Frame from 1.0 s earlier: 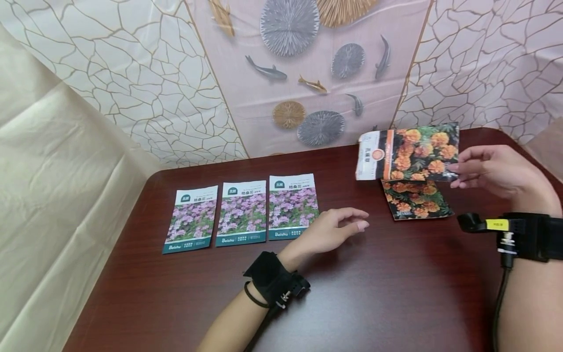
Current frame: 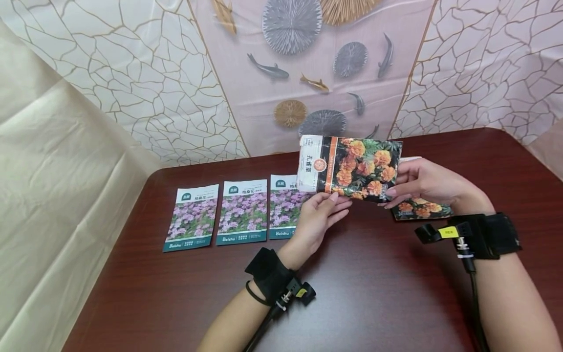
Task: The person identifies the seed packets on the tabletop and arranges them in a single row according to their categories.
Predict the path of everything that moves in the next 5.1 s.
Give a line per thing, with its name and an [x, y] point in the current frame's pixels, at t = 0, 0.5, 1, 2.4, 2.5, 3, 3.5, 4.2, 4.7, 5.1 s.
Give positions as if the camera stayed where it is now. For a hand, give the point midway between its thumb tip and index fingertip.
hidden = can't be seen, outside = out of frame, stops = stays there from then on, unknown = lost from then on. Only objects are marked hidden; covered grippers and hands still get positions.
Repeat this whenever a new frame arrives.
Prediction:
orange marigold seed packet: [349, 168] [343, 171] [350, 182] [350, 186] [350, 188] [351, 197] stops
left hand: [343, 195] [330, 186] [330, 188] [322, 186] [322, 187] [328, 190] [345, 203] unknown
right hand: [398, 191] [380, 208] [388, 175] [374, 190] [375, 190] [373, 195] [372, 197] [373, 200] [375, 199] [376, 193]

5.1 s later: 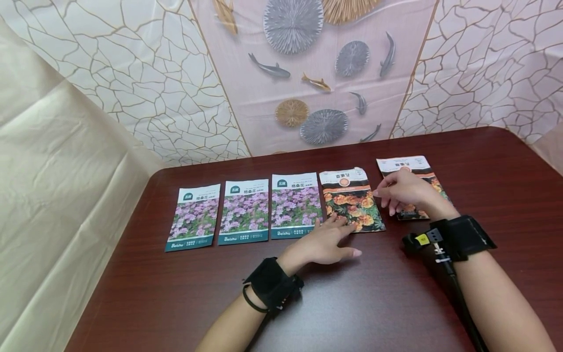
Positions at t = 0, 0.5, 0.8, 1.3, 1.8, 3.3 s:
orange marigold seed packet: [413, 187] [413, 187] [413, 187] [413, 187] [414, 187] [405, 195]
left hand: [363, 235] [375, 243] [384, 250] [405, 249] [413, 244] unknown
right hand: [378, 193] [386, 182] [403, 172] [423, 174] [423, 182] [413, 188]

